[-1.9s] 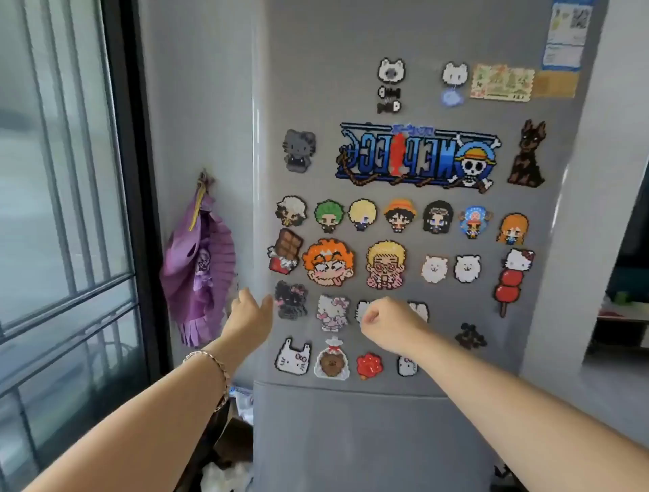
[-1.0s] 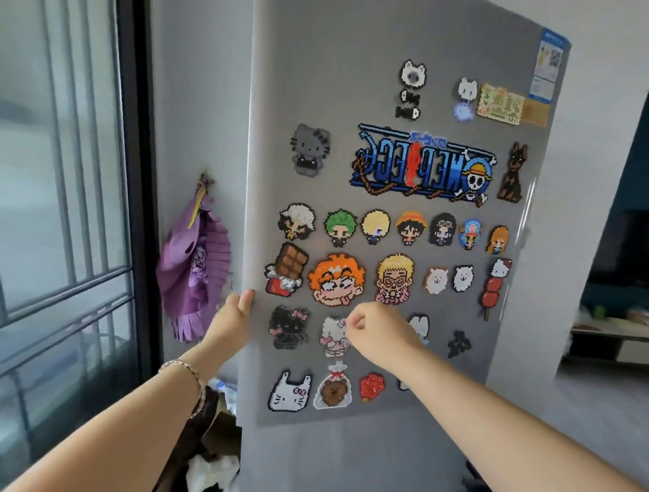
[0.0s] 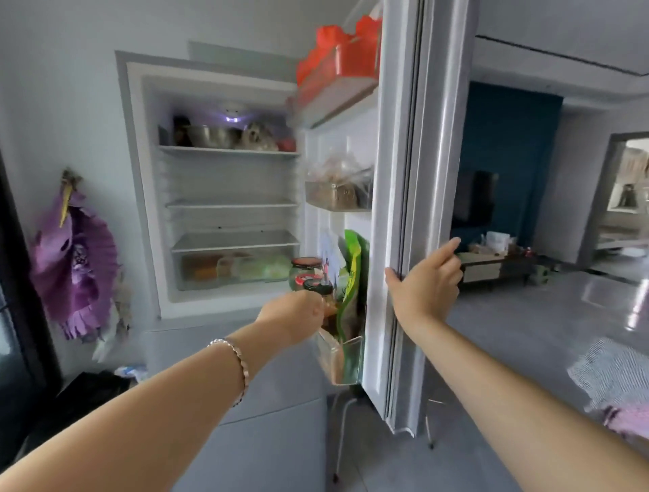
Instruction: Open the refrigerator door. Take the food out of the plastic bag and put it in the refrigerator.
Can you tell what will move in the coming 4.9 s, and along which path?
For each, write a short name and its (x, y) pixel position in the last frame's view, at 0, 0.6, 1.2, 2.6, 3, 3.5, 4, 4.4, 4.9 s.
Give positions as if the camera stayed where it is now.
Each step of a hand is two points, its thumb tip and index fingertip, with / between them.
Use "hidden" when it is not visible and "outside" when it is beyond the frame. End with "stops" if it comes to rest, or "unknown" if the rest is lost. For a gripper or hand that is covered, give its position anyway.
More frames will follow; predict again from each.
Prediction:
grey refrigerator door with magnets: (380, 203) (448, 195) (487, 201) hidden hidden hidden hidden hidden hidden
left hand: (316, 307)/(318, 317) (400, 275)/(395, 282) (344, 315)/(341, 322) unknown
right hand: (388, 263)/(458, 237) (493, 247)/(534, 224) (403, 282)/(394, 284) unknown

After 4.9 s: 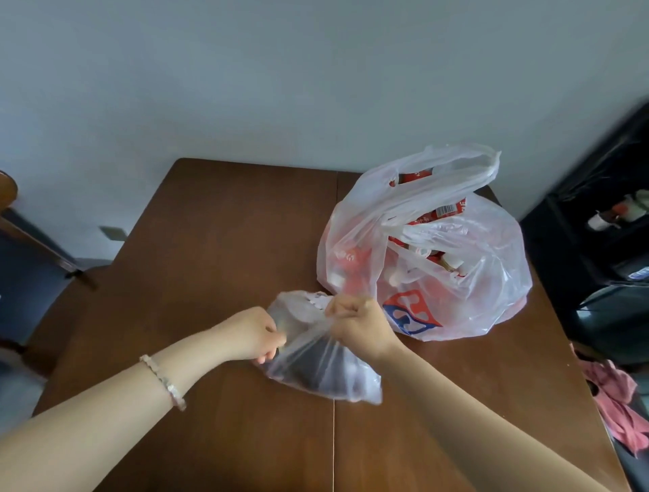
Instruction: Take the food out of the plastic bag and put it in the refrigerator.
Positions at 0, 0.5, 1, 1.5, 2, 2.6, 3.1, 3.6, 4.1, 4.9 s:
small clear plastic bag: (319, 355) (336, 371) (328, 372) (344, 381) (325, 397) (337, 411) (323, 427) (327, 399) (314, 396) (290, 423)
plastic-wrapped carrots: (347, 373) (362, 343) (340, 348) (335, 359) (334, 347) (346, 360) (299, 342) (220, 417) (180, 435) (171, 420)
plastic-wrapped half eggplant: (302, 356) (301, 391) (292, 393) (295, 401) (276, 413) (276, 413) (276, 413) (276, 413) (260, 411) (291, 355)
whole round dark eggplant: (330, 367) (336, 377) (344, 387) (351, 398) (339, 397) (324, 395) stops
left hand: (281, 333)/(272, 353) (330, 334)/(330, 335) (294, 316)/(309, 302) (260, 373)/(285, 382) (276, 385)/(269, 406) (286, 348)/(251, 372) (312, 288)/(312, 306) (267, 394)/(265, 392) (222, 407)/(240, 406) (224, 382)/(224, 389)
right hand: (343, 328)/(348, 332) (393, 387)/(398, 383) (370, 300)/(369, 332) (452, 318)/(462, 324) (317, 373)/(307, 340) (344, 366)/(347, 364) (297, 311)/(287, 338) (355, 348)/(344, 320) (274, 428)/(252, 367) (277, 388)/(293, 307)

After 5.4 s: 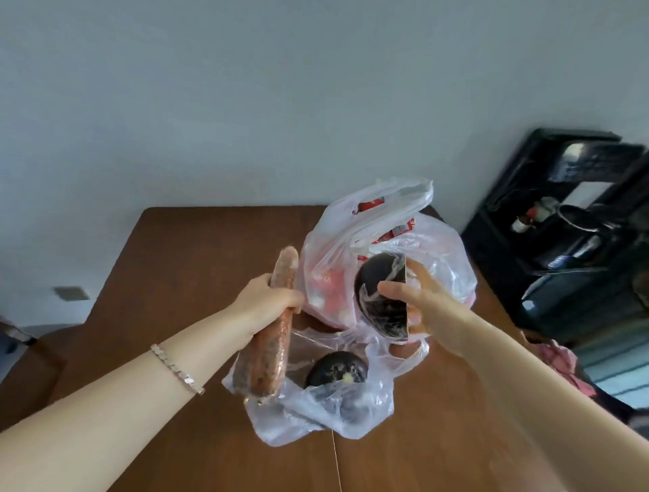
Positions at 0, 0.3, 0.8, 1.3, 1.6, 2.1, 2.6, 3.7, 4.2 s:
plastic-wrapped carrots: (271, 327) (408, 303) hidden hidden hidden hidden hidden hidden hidden
plastic-wrapped half eggplant: (385, 295) (551, 330) hidden hidden hidden hidden hidden hidden hidden
left hand: (305, 305)/(298, 294) (465, 299)/(450, 277) unknown
right hand: (369, 293)/(388, 260) (523, 311)/(581, 284) unknown

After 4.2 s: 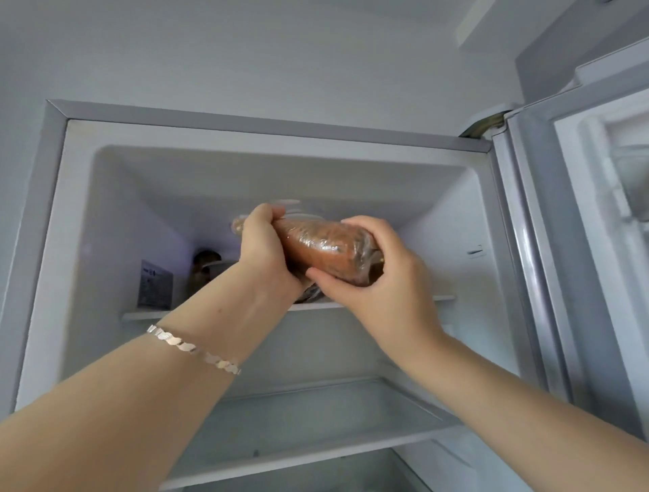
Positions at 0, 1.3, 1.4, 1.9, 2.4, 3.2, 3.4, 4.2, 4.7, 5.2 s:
plastic-wrapped carrots: (314, 246) (372, 255) (372, 253) (409, 252) hidden hidden hidden hidden hidden hidden
plastic-wrapped half eggplant: (309, 292) (302, 275) (294, 276) (299, 279) (389, 298) hidden hidden hidden hidden hidden
left hand: (293, 208)/(310, 216) (325, 270)/(298, 249) (323, 273)/(295, 256) (273, 281)/(261, 267) unknown
right hand: (304, 272)/(334, 223) (368, 261)/(365, 239) (371, 266)/(367, 245) (317, 274)/(311, 267) unknown

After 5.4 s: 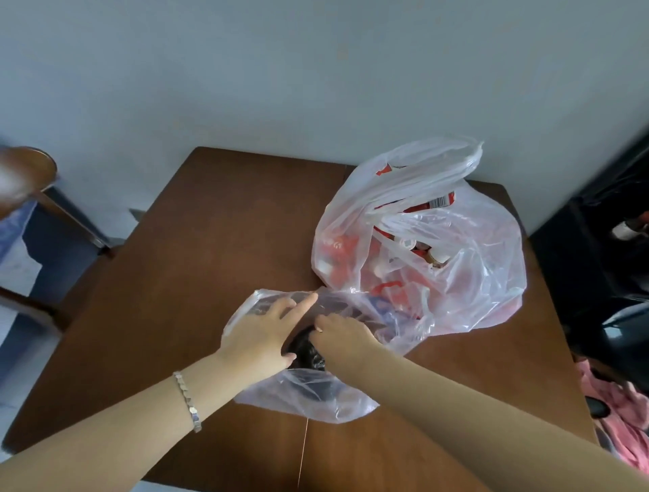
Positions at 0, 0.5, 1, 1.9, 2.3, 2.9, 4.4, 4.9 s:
small clear plastic bag: (314, 365) (328, 378) (289, 350) (265, 330) (265, 330) (265, 330) hidden hidden
large white shopping bag with red and blue logo: (421, 246) (421, 246) (421, 246) (431, 259) (448, 254) (469, 225) (469, 225) hidden
whole round dark eggplant: (312, 357) (322, 357) (387, 286) (387, 220) (453, 250) (408, 207) hidden hidden
left hand: (306, 344)/(318, 284) (281, 316)/(311, 279) (265, 285)/(288, 262) (394, 199)/(396, 175) (487, 231)/(471, 222) (430, 183)/(410, 174) unknown
right hand: (330, 353)/(314, 331) (325, 390)/(310, 326) (420, 301)/(386, 259) (438, 223)/(437, 203) (562, 269)/(565, 281) (421, 197)/(410, 167) unknown

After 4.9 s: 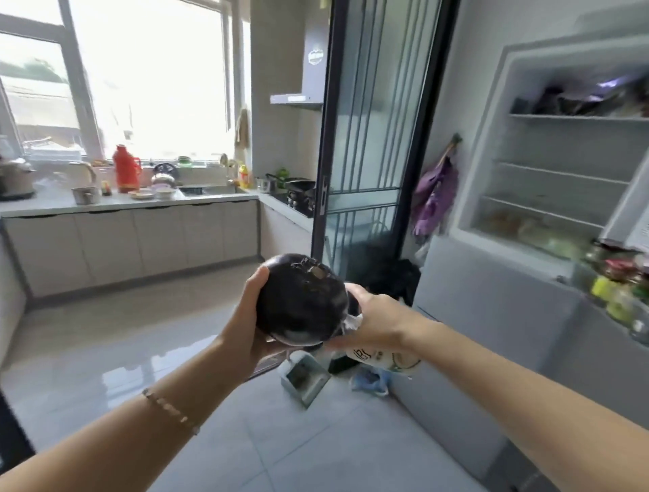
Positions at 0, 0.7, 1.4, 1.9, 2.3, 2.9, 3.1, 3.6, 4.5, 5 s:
whole round dark eggplant: (301, 300) (464, 183) (543, 107) (542, 95) (549, 96) (549, 98) (550, 97) (550, 98) hidden hidden
white coconut-print pouch: (377, 350) (496, 217) (574, 130) (580, 117) (598, 116) (601, 119) (600, 118) (583, 119) (567, 214) (546, 194)
clear crisper drawer: (532, 232) (532, 232) (532, 232) (532, 232) (532, 232) (532, 232) (532, 232) (532, 232) (540, 239) (530, 248)
left hand: (275, 270)/(296, 278) (446, 161)/(449, 168) (548, 111)/(530, 96) (553, 92)/(530, 85) (562, 84)/(536, 89) (566, 96)/(544, 82) (565, 100)/(544, 82) (560, 96)/(539, 80) (530, 222)/(533, 218) (513, 228)/(520, 225)
right hand: (319, 342)/(336, 278) (464, 197)/(476, 188) (544, 117)/(555, 109) (553, 106)/(584, 82) (582, 98)/(591, 97) (586, 98)/(595, 94) (587, 98)/(593, 97) (577, 96)/(597, 85) (569, 198)/(570, 199) (547, 182)/(545, 182)

